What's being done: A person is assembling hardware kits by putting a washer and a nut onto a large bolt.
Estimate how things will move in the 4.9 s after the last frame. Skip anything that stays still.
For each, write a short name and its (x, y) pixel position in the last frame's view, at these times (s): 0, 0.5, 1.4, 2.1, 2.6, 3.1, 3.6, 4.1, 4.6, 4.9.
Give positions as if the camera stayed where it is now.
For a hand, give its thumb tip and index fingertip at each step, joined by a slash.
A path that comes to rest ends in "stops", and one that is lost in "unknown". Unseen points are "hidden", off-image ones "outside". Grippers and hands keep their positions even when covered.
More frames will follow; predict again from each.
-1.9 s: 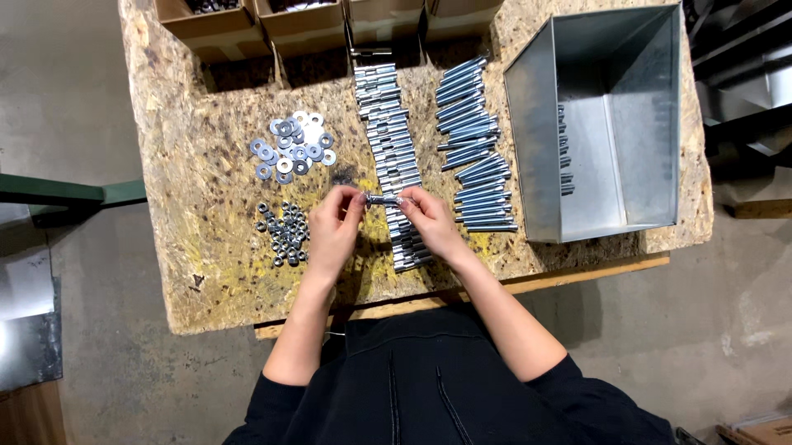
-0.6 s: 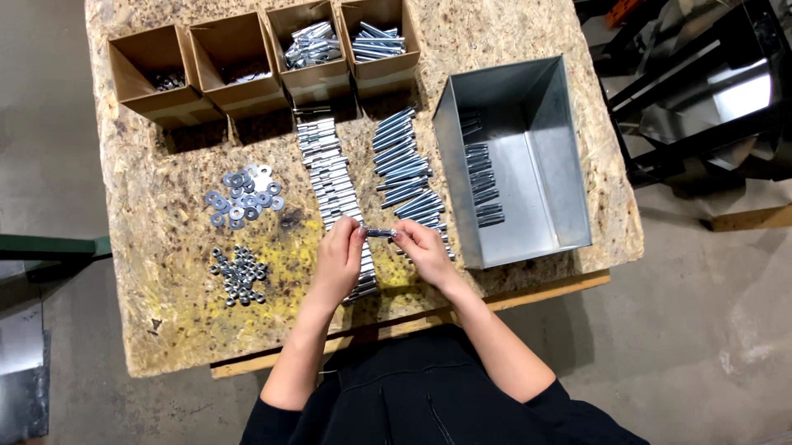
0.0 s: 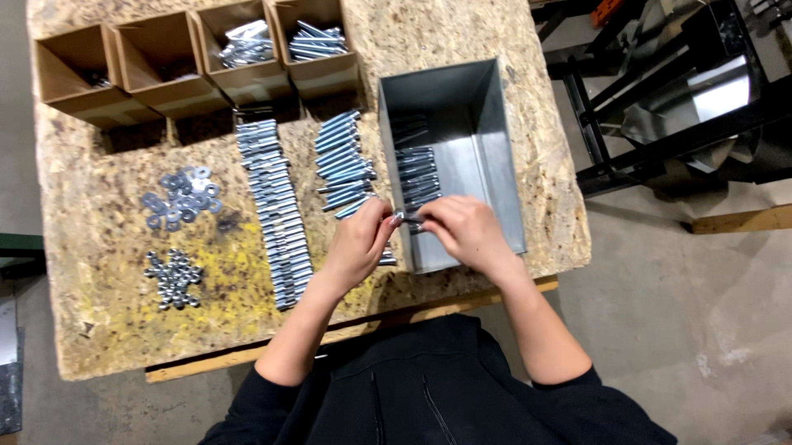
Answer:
assembled sleeve anchor bolt: (411, 218) (426, 240) (431, 243) stops
long steel bolt: (373, 262) (373, 262) (374, 264) (363, 263) (319, 254) (302, 222) (304, 201) (290, 185) (239, 217) (208, 229)
metal anchor sleeve: hidden hidden hidden hidden hidden hidden (267, 147) (254, 171) (205, 225) (208, 230)
left hand: (392, 216)/(386, 220) (343, 216)/(355, 219) (357, 273)/(357, 266) (347, 272)/(339, 268) (310, 264)/(300, 262) (248, 207)/(237, 194) (261, 159)/(254, 147) (239, 179)/(235, 175) (192, 230)/(187, 225) (202, 234)/(197, 226)
right hand: (423, 222)/(419, 215) (436, 244)/(435, 239) (430, 246)/(434, 226) (434, 212)/(443, 209) (341, 258)/(326, 230) (313, 232)/(311, 228) (321, 211)/(314, 208) (305, 198)/(298, 190) (261, 218)/(251, 209) (229, 231)/(219, 224)

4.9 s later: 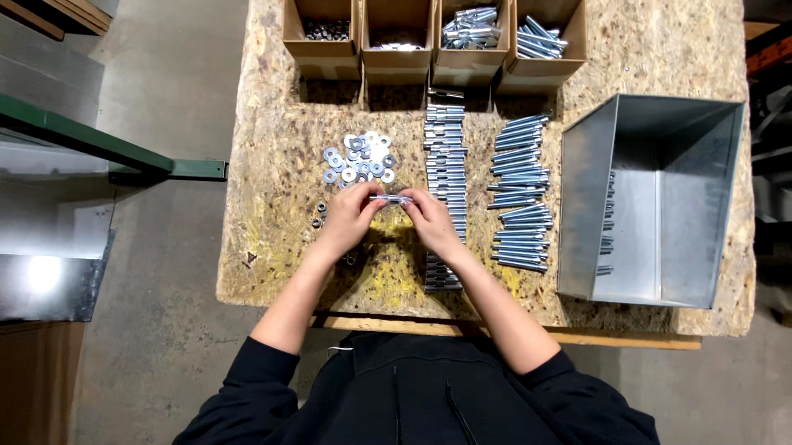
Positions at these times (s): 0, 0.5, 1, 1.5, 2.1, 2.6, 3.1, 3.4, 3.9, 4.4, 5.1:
long steel bolt: (394, 199) (416, 184) (413, 185) (404, 199) (407, 214) (409, 216) (421, 219) (420, 221) (422, 223) (425, 225) (473, 230)
metal anchor sleeve: (389, 199) (413, 183) (410, 184) (403, 197) (406, 212) (409, 215) (419, 218) (420, 220) (422, 223) (424, 224) (470, 229)
flat steel washer: hidden hidden (358, 149) (388, 191) (396, 206) (397, 211) (406, 216) (408, 217) (411, 221) (411, 221) hidden
small hex nut: hidden hidden hidden hidden hidden (387, 210) (400, 217) (405, 219) (408, 222) (405, 220) (451, 225)
left hand: (385, 202)/(383, 193) (357, 146)/(355, 137) (363, 155)/(358, 152) (386, 199)/(385, 197) (366, 240)/(358, 229) (391, 218)/(390, 211) (402, 220)/(403, 214) (405, 224)/(409, 218) (405, 229)/(410, 219) (404, 219)/(405, 217) (453, 223)/(448, 218)
right hand: (404, 204)/(395, 195) (432, 187)/(423, 189) (428, 191)/(419, 193) (420, 204)/(412, 209) (422, 219)/(414, 223) (426, 223)/(419, 225) (436, 223)/(433, 220) (434, 224)/(426, 226) (437, 226)/(428, 229) (443, 229)/(435, 229) (489, 232)/(484, 228)

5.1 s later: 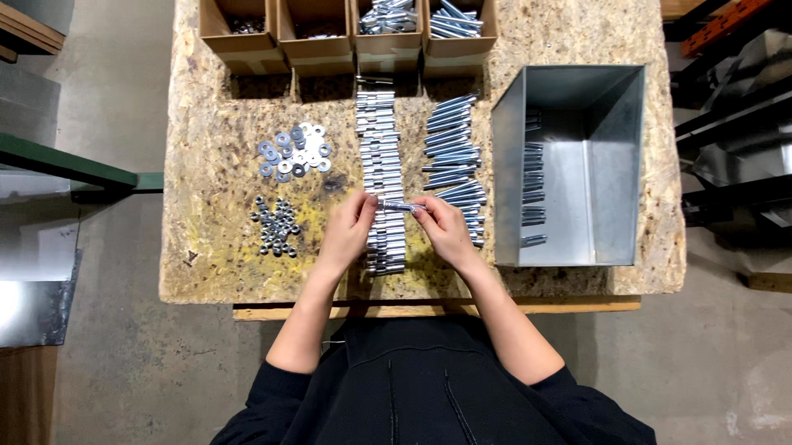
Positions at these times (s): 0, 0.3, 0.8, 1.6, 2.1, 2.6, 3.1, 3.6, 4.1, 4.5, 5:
long steel bolt: (397, 206) (429, 207) (507, 218) (516, 253) (510, 243) (514, 245) (523, 245) (535, 244) stops
metal anchor sleeve: (396, 206) (430, 207) (507, 218) (517, 253) hidden hidden hidden hidden hidden hidden hidden
small hex nut: (377, 204) (411, 205) hidden hidden hidden hidden hidden hidden hidden hidden hidden
long steel bolt: (461, 242) (461, 242) (461, 242) (461, 242) (461, 242) (458, 243) (456, 251) (435, 244) (436, 211) (431, 193) (420, 169)
left hand: (378, 202)/(376, 197) (416, 205)/(413, 198) (491, 211)/(483, 221) (471, 203)/(479, 217) (465, 203)/(472, 219) (442, 250)/(445, 242) (443, 256)/(438, 249) (428, 246)/(420, 243) (350, 220)/(348, 218) (355, 146)/(354, 133) (366, 117)/(362, 104)
right hand: (414, 208)/(410, 205) (448, 209)/(442, 206) (520, 222)/(516, 222) (528, 251)/(530, 250) (517, 248)/(521, 240) (522, 248)/(529, 240) (535, 227)/(544, 242) (449, 246)/(444, 236) (455, 220)/(447, 218) (450, 203)/(439, 205) (437, 180)/(430, 181)

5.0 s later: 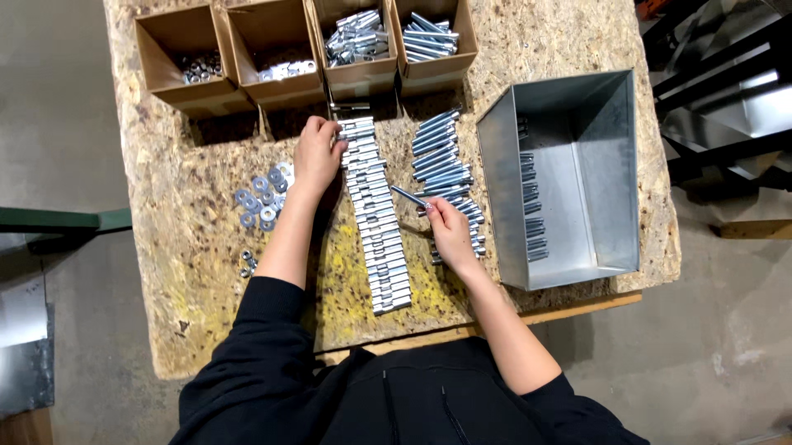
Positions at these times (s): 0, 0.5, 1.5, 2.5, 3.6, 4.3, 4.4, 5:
long steel bolt: (411, 197) (406, 176) (351, 220) (342, 217) (331, 237) (332, 243) (332, 244) (332, 250)
metal anchor sleeve: (356, 140) (348, 153) (303, 230) (338, 217) (329, 238) (332, 244) (331, 245) (332, 251)
small hex nut: hidden hidden hidden hidden (268, 263) (298, 245) (306, 247) (308, 254)
left hand: (344, 144)/(338, 132) (340, 158)/(334, 148) (291, 241)/(282, 236) (304, 203)/(294, 196) (277, 267)/(270, 255) (303, 252)/(299, 245) (309, 253)/(305, 244) (305, 252)/(304, 240)
right hand: (430, 207)/(422, 208) (423, 188)/(412, 185) (371, 228)/(365, 219) (359, 218)/(348, 217) (347, 239)/(338, 239) (352, 244)/(342, 244) stops

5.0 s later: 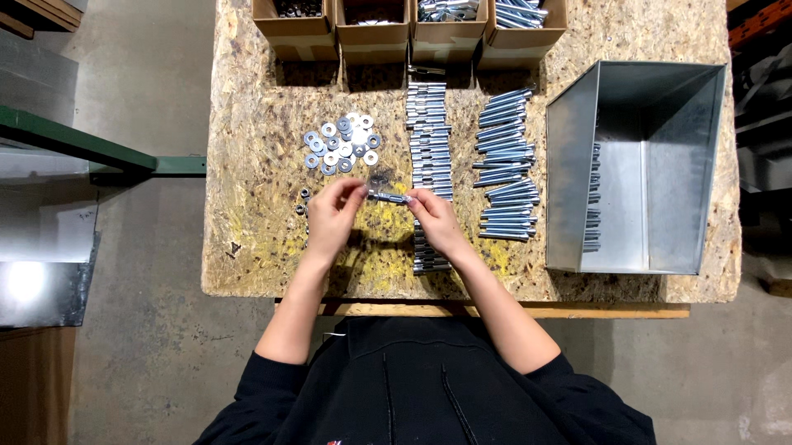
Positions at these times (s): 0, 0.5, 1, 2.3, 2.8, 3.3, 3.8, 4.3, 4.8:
long steel bolt: (389, 198) (394, 202) (396, 201) (480, 223) (606, 224) (560, 254) (558, 252) (564, 257) hidden
metal anchor sleeve: (389, 198) (394, 202) (396, 201) (480, 223) (606, 224) (560, 254) hidden hidden hidden
small hex nut: (368, 194) (375, 200) (376, 197) (462, 219) (591, 223) hidden hidden hidden hidden
left hand: (365, 191)/(367, 181) (373, 198)/(373, 196) (380, 203)/(382, 189) (461, 214)/(453, 220) (540, 211)/(541, 223) (528, 209)/(531, 228) (521, 214)/(523, 232) (497, 212)/(500, 229) (479, 243)/(475, 238)
right hand: (410, 200)/(400, 200) (410, 203)/(401, 205) (414, 202)/(403, 203) (496, 224)/(487, 221) (618, 230)/(616, 226) (572, 260)/(568, 257) (568, 263)/(567, 255) (570, 265)/(573, 254) (595, 240)/(589, 243)

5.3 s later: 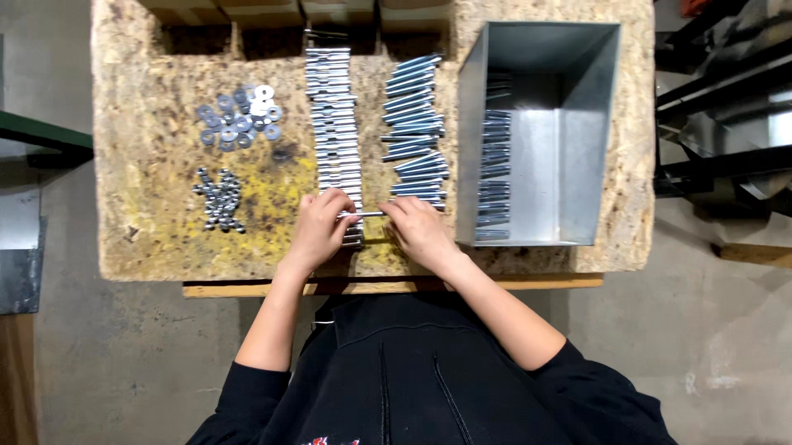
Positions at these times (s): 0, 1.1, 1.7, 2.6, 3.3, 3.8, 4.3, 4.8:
long steel bolt: (366, 214) (374, 169) (372, 152) (355, 99) (351, 116) (309, 159) (295, 176) (296, 173)
metal anchor sleeve: (327, 35) (327, 35) (327, 35) (333, 54) (295, 95) (259, 159) (249, 179) (285, 173)
left hand: (358, 218)/(353, 215) (321, 167)/(319, 167) (308, 75)/(307, 64) (327, 59)/(320, 55) (283, 105)/(287, 100) (245, 172)/(247, 163) (238, 185)/(240, 176) (270, 175)/(270, 155)
right hand: (387, 230)/(381, 209) (385, 182)/(377, 175) (379, 164)/(373, 157) (366, 107)/(358, 98) (361, 126)/(355, 119) (318, 169)/(314, 157) (307, 176)/(299, 165) (304, 177)/(296, 176)

